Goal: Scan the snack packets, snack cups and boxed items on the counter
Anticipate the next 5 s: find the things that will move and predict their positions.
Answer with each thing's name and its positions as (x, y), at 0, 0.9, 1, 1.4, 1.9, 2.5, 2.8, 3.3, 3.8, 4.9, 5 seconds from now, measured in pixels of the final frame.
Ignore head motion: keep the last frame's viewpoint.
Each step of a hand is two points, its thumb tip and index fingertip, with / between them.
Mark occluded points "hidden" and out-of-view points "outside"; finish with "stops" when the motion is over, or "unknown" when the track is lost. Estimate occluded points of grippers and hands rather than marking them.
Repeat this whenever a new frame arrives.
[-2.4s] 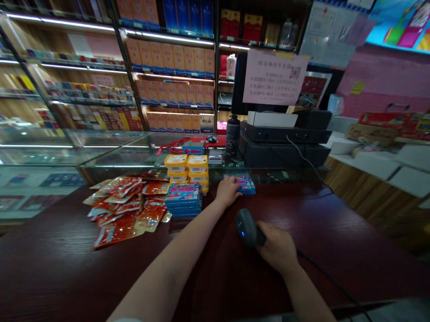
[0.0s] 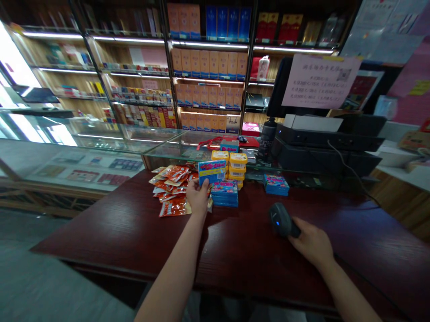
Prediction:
black barcode scanner: (283, 221) (275, 206) (275, 207) (279, 227) (280, 224) (281, 223) stops
flat blue and pink box: (212, 172) (211, 174) (211, 174) (217, 174) (269, 176) (277, 177) stops
flat blue and pink box: (225, 186) (225, 186) (225, 186) (225, 186) (225, 186) (225, 186) (225, 186) (225, 186) (225, 186) (214, 176) (211, 175)
left hand: (208, 179)/(204, 181) (209, 182)/(204, 184) (209, 182)/(204, 184) (214, 182)/(208, 182) (264, 179)/(264, 177) (276, 188)/(275, 179) (271, 183)/(269, 180) (269, 182)/(272, 179) (247, 199)/(252, 191) (209, 184)/(206, 184) (209, 183)/(205, 185)
right hand: (292, 232)/(288, 222) (266, 219)/(270, 222) (266, 220)/(269, 222) (293, 236)/(283, 220) (294, 235)/(286, 225) (295, 232)/(288, 226) (295, 231)/(289, 225) (294, 232)/(288, 225) (295, 236)/(288, 226) (293, 234)/(288, 224) (288, 232)/(284, 223)

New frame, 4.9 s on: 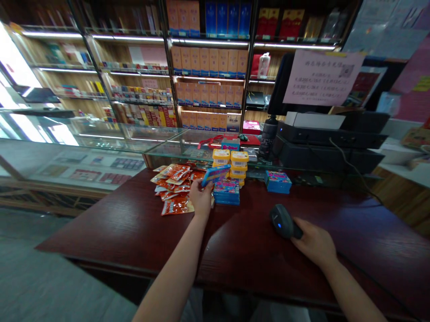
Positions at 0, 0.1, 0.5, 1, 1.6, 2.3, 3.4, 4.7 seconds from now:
black barcode scanner: (284, 222) (282, 219) (271, 205) (270, 206) (269, 217) (276, 228) (278, 223) (283, 225)
flat blue and pink box: (216, 174) (213, 173) (211, 174) (212, 175) (213, 174) (247, 174) (280, 173) (280, 175)
left hand: (211, 182)/(207, 182) (211, 182)/(207, 183) (211, 183)/(206, 185) (211, 183)/(207, 185) (211, 182)/(206, 184) (243, 179)/(242, 176) (273, 177)/(273, 175) (231, 198)/(234, 195)
right hand: (295, 232)/(289, 222) (290, 229)/(286, 221) (262, 218)/(266, 217) (261, 221)/(269, 226) (275, 230)/(271, 221) (292, 238)/(282, 227) (291, 232)/(285, 225) (295, 234)/(288, 225)

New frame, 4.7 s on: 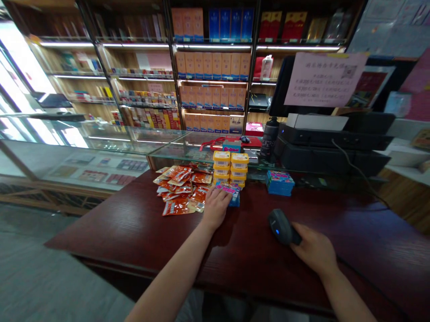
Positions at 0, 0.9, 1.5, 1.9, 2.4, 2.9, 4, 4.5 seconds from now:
black barcode scanner: (283, 227) (264, 206) (261, 209) (275, 227) (276, 227) (277, 226) (278, 228) (281, 226)
flat blue and pink box: (226, 190) (205, 179) (205, 179) (213, 178) (262, 177) (284, 175) stops
left hand: (230, 199)/(234, 196) (209, 188)/(203, 188) (208, 188)/(202, 188) (211, 185)/(206, 186) (253, 182)/(255, 177) (281, 182)/(282, 179) (256, 197)/(259, 194) (232, 201)/(238, 193)
right hand: (295, 237)/(288, 227) (257, 219)/(260, 215) (255, 223)/(256, 218) (288, 238)/(279, 224) (291, 238)/(283, 229) (291, 236)/(284, 228) (293, 237)/(285, 229) (293, 237)/(287, 227)

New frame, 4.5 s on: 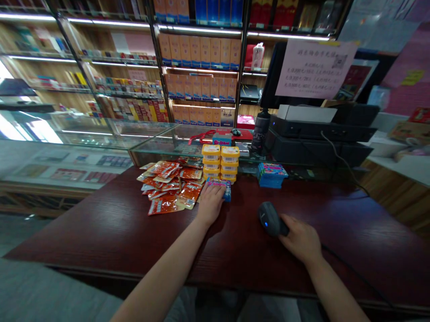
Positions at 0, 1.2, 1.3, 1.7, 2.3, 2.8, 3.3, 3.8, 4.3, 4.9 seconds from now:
black barcode scanner: (271, 220) (252, 205) (252, 206) (256, 214) (264, 219) (265, 218) (265, 218) (266, 218) (268, 218) (270, 219)
flat blue and pink box: (218, 185) (196, 178) (197, 178) (197, 178) (229, 173) (276, 167) stops
left hand: (222, 197)/(228, 188) (193, 184)/(189, 188) (194, 184)/(189, 188) (193, 183)/(188, 187) (227, 182)/(219, 178) (272, 171)/(271, 173) (266, 172)/(264, 168) (267, 172)/(266, 168) (226, 197)/(229, 190) (223, 195)/(227, 194)
right hand: (283, 230)/(277, 220) (241, 221)/(253, 228) (242, 221)/(253, 228) (257, 226)/(256, 217) (276, 229)/(270, 219) (279, 228)/(273, 222) (279, 227)/(273, 220) stops

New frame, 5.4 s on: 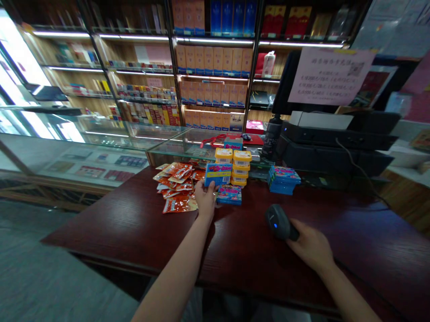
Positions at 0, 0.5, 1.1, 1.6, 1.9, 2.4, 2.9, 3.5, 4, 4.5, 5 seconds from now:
black barcode scanner: (281, 223) (273, 212) (271, 217) (274, 228) (272, 227) (275, 225) (275, 224) (276, 225) stops
flat blue and pink box: (218, 174) (214, 178) (215, 177) (230, 179) (255, 173) (288, 171) stops
flat blue and pink box: (230, 192) (230, 192) (230, 192) (230, 192) (230, 192) (230, 192) (230, 192) (230, 192) (230, 192) (231, 192) (221, 178)
left hand: (213, 181)/(210, 182) (212, 185)/(207, 187) (212, 184)/(209, 187) (231, 187)/(221, 184) (250, 180)/(248, 175) (288, 173)/(287, 175) (277, 171)/(277, 170) (280, 174)/(279, 171) (239, 200)/(242, 192) (236, 201)/(241, 199) (219, 187)/(214, 186)
right hand: (290, 234)/(285, 225) (264, 226)/(271, 231) (272, 230)/(270, 221) (289, 238)/(281, 228) (288, 237)/(281, 228) (290, 236)/(283, 227) (291, 234)/(284, 228) (290, 233)/(284, 228) (291, 237)/(285, 227) stops

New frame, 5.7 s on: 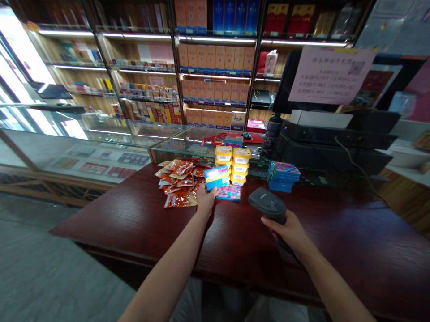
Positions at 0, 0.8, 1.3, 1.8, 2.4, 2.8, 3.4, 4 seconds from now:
black barcode scanner: (268, 206) (270, 226) (270, 224) (270, 224) (272, 225) (273, 226) (274, 226) (272, 219)
flat blue and pink box: (217, 177) (225, 177) (272, 163) (289, 164) stops
flat blue and pink box: (229, 192) (229, 192) (229, 192) (229, 192) (229, 192) (234, 189) (234, 195) (219, 182)
left hand: (220, 186)/(213, 186) (223, 185)/(217, 184) (263, 170)/(262, 167) (289, 172)/(287, 167) (282, 168)/(281, 164) (238, 189)/(241, 186) (241, 203)/(234, 192) (219, 183)/(216, 178)
right hand: (260, 218)/(266, 220) (281, 238)/(275, 226) (284, 235)/(278, 227) (285, 234)/(277, 224) (286, 233)/(279, 225) (287, 236)/(280, 227) (286, 236)/(280, 226) (279, 231)/(276, 225)

